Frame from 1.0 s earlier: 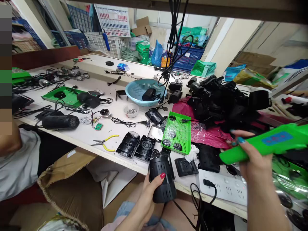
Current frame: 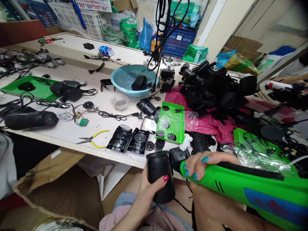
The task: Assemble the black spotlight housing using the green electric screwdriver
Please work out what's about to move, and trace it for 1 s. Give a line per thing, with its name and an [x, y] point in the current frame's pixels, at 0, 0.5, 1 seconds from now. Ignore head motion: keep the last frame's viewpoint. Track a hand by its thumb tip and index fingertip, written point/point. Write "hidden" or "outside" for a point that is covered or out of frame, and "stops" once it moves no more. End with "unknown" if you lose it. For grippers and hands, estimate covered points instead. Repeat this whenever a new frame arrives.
black spotlight housing with cord: [161, 176] [162, 179] [164, 188]
left hand: [166, 175]/[160, 162] [168, 175]/[163, 164] [172, 187]/[168, 169]

